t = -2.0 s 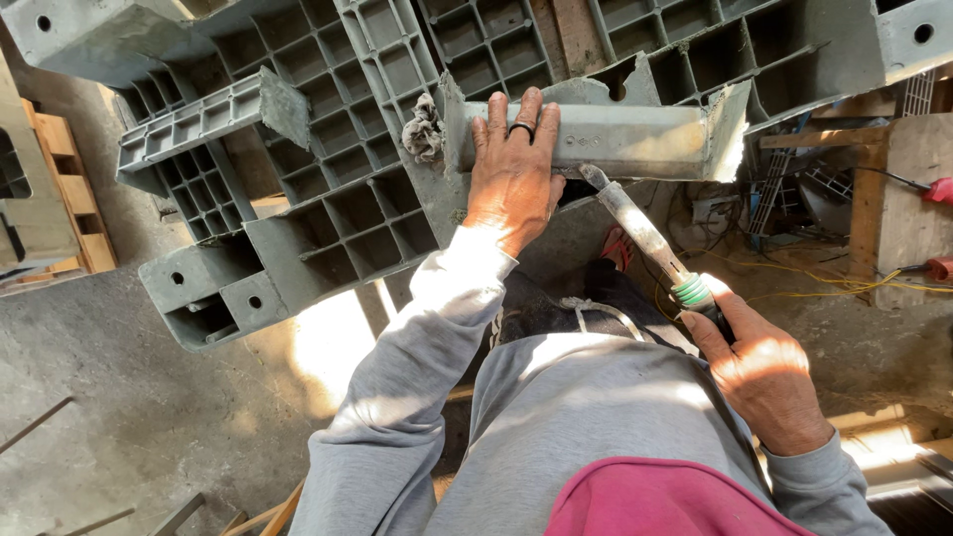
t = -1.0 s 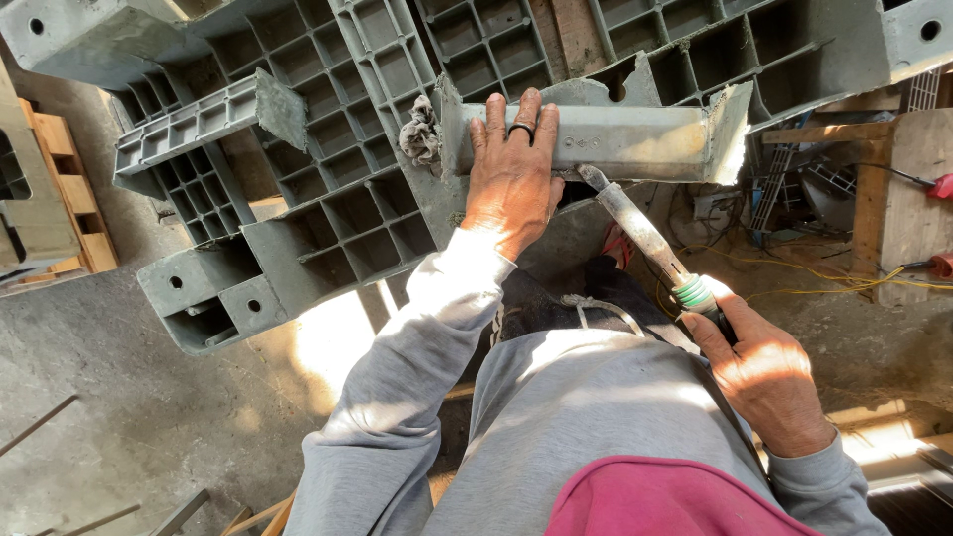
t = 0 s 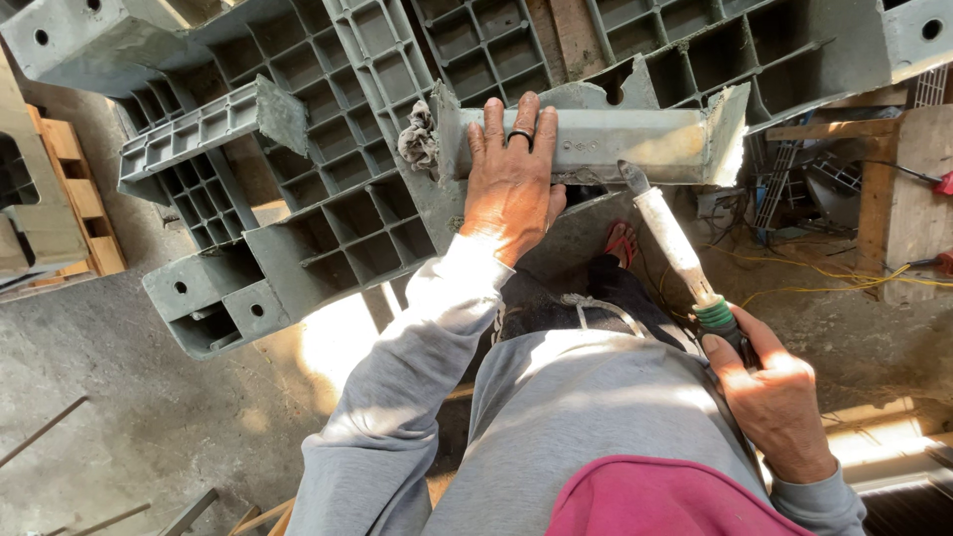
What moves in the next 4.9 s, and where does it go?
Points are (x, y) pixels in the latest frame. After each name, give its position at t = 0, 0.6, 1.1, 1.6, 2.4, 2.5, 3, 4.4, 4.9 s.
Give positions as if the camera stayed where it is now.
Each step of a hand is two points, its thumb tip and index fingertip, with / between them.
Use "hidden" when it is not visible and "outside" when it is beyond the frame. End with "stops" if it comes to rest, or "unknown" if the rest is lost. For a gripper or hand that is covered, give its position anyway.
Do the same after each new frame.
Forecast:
soldering iron with green collar: (694, 278) (675, 280) (661, 287) (667, 284) (677, 294) (678, 289) (714, 281) (728, 280) (675, 305)
crumpled grey rag: (418, 137) (418, 137) (418, 137) (418, 137) (457, 151) (464, 147) (575, 198) (609, 162) hidden
grey plastic beam with jagged flanged ends: (597, 143) (593, 146) (595, 149) (597, 143) (615, 157) stops
left hand: (556, 194)/(544, 111) (560, 188)/(544, 111) (560, 189)/(548, 112) (559, 186)/(547, 108) (432, 179)/(449, 115) (450, 164)/(463, 124) (557, 220)/(567, 181) (597, 181)/(609, 172) (419, 204)/(413, 167)
right hand: (705, 345)/(720, 311) (692, 339)/(708, 300) (681, 347)/(691, 310) (680, 346)/(694, 308) (695, 349)/(705, 309) (696, 347)/(705, 307) (713, 344)/(726, 308) (724, 354)/(718, 328) (688, 374)/(696, 336)

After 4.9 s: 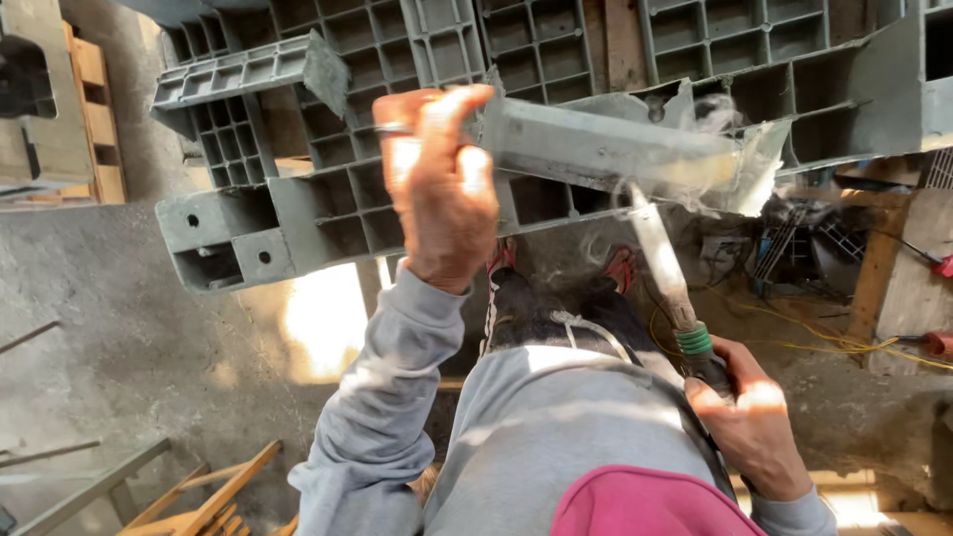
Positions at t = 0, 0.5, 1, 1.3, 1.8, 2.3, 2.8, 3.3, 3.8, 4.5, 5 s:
soldering iron with green collar: (682, 310) (633, 287) (628, 279) (624, 278) (628, 267) (625, 268) (634, 271) (639, 269) (640, 264) (642, 282) (646, 285)
left hand: (466, 144)/(471, 102) (493, 203)/(455, 109) (501, 170)/(482, 148) (497, 161)/(482, 143) (491, 159)/(482, 130) (496, 157)/(486, 128) (499, 157)/(487, 126) (497, 160)/(486, 131) (508, 156)/(496, 125) stops
right hand: (685, 379)/(698, 344) (641, 348)/(662, 306) (646, 337)/(670, 300) (639, 334)/(667, 292) (643, 318)/(667, 277) (642, 321)/(665, 279) (649, 326)/(671, 284) (656, 322)/(677, 283) (651, 317)/(673, 279) (651, 334)/(671, 297) (658, 335)/(679, 298)

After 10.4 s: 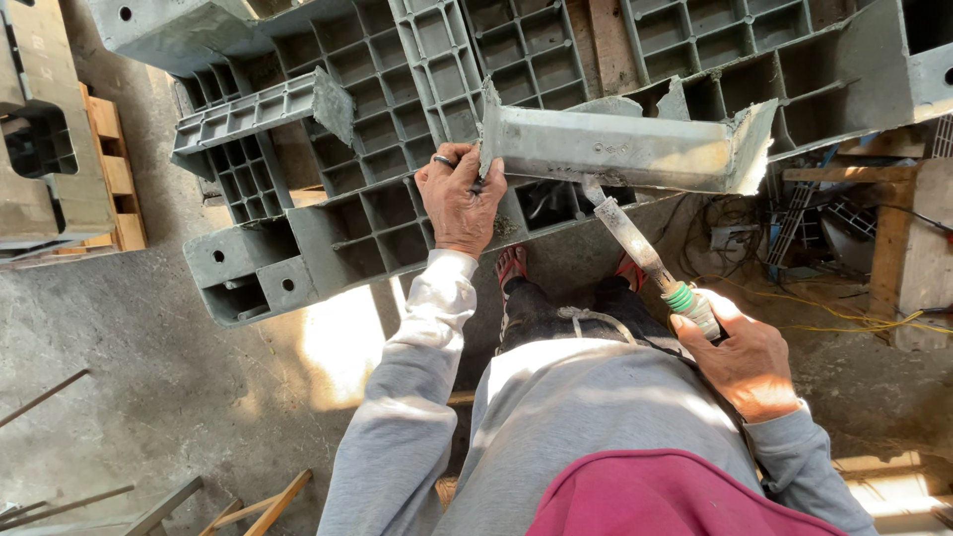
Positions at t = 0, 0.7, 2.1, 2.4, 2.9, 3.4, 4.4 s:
grey plastic beam with jagged flanged ends: (621, 149) (608, 145) (609, 155) (610, 154) (603, 159) (614, 164) (613, 153)
left hand: (501, 164)/(492, 149) (487, 165)/(472, 163) (496, 174)/(484, 147) (495, 175)/(485, 148) (497, 193)/(467, 153) (534, 194)/(533, 136) (568, 116)/(573, 115)
right hand: (674, 318)/(689, 287) (684, 305)/(699, 268) (668, 338)/(687, 306) (673, 331)/(694, 298) (689, 323)/(704, 284) (696, 316)/(706, 277) (665, 329)/(681, 294)

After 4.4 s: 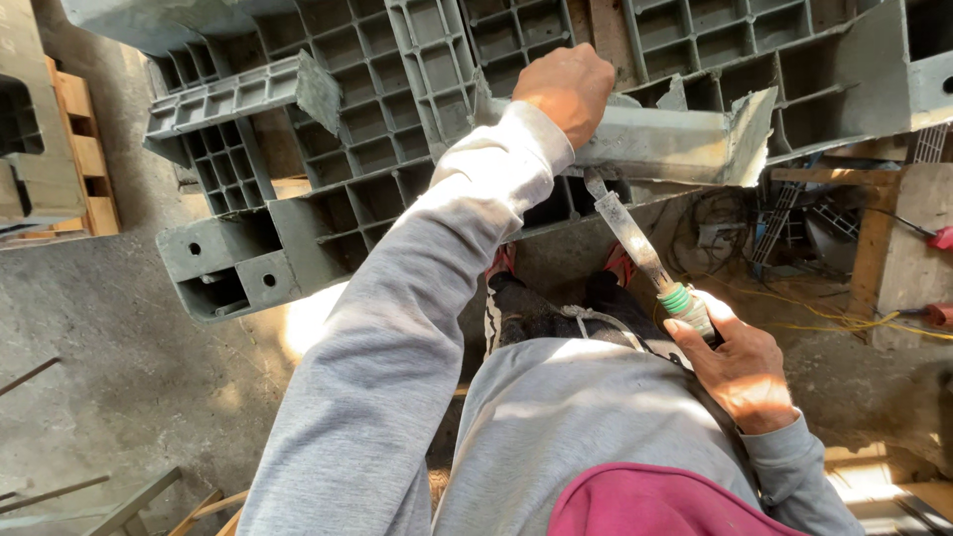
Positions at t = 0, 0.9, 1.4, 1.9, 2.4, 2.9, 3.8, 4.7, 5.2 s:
soldering iron with green collar: (658, 274) (666, 274) (669, 274) (662, 274) (660, 268) (656, 267) (644, 265) (606, 282) (605, 279)
right hand: (672, 324)/(690, 288) (684, 337)/(694, 301) (700, 334)/(680, 329) (689, 325)/(673, 308) (686, 320)/(677, 289) (684, 320)/(678, 284) (669, 320)/(668, 279) (613, 339)/(617, 306) (618, 324)/(617, 294)

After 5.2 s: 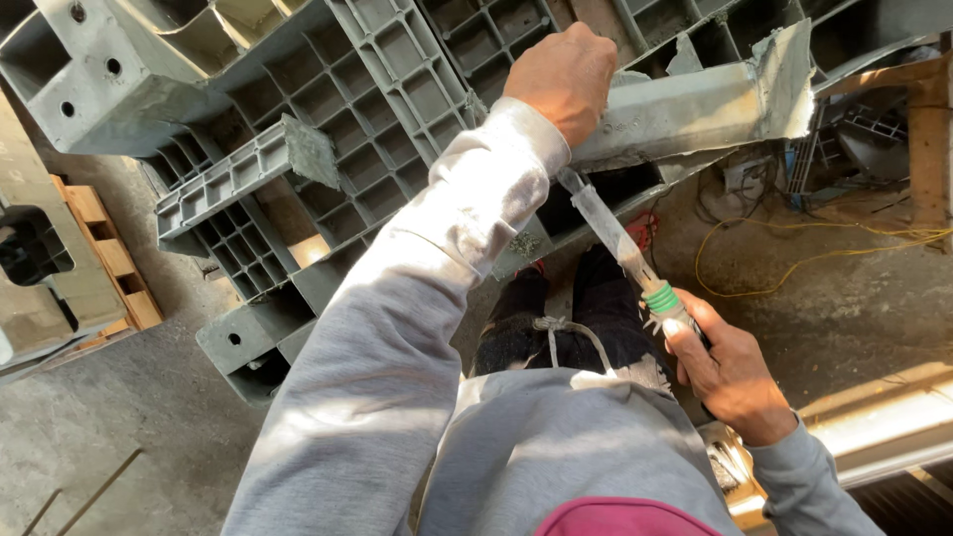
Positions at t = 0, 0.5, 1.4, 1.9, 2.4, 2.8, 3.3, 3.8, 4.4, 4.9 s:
soldering iron with green collar: (643, 272) (651, 271) (730, 228) (736, 221) (743, 219) (742, 219) (754, 223) (754, 224) (736, 204) (726, 205)
grey plastic beam with jagged flanged ends: (648, 118) (650, 117) (640, 114) (639, 114) (636, 115) (638, 116) (639, 120) (637, 122) (625, 124) (619, 125)
left hand: (583, 73)/(584, 73) (586, 68)/(590, 70) (579, 87)/(583, 85) (578, 88)/(584, 86) (576, 88)/(583, 87) (578, 86)/(584, 86) (580, 88)/(587, 90) (582, 91)/(589, 91) (566, 89)/(573, 91) (563, 97)/(570, 98)
right hand: (669, 320)/(660, 284) (682, 321)/(673, 284) (778, 279)/(783, 244) (795, 268)/(794, 242) (801, 263)/(798, 240) (798, 261)/(795, 238) (812, 267)/(807, 241) (814, 273)/(808, 240) (791, 247)/(781, 202) (778, 245)/(777, 206)

